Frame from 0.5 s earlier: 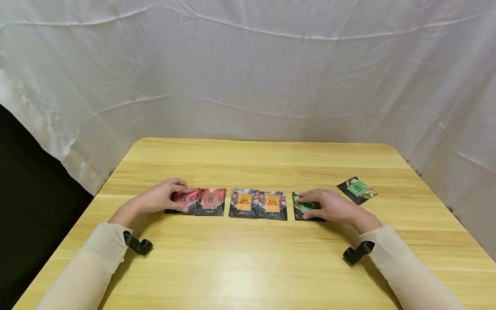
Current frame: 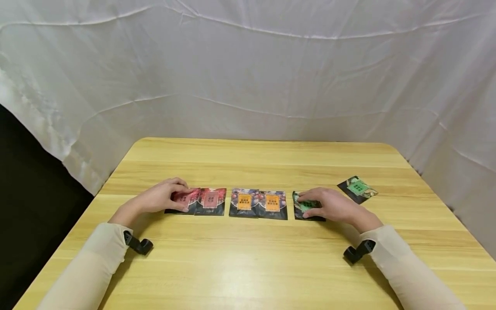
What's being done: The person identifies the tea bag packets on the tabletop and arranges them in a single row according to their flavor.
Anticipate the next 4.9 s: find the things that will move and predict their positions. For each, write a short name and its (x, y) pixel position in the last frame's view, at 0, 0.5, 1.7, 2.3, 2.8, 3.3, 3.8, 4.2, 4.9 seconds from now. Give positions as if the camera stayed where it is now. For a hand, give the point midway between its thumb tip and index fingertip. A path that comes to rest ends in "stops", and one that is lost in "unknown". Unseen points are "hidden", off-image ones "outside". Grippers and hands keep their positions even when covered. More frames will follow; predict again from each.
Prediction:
green tea bag packet: (357, 189) (357, 189) (357, 189) (357, 189) (358, 190) (354, 194) (346, 198) (339, 202) (339, 206)
right hand: (301, 207) (305, 199) (352, 183) (351, 186) (349, 188) (345, 193) (337, 197) (331, 202) (328, 206)

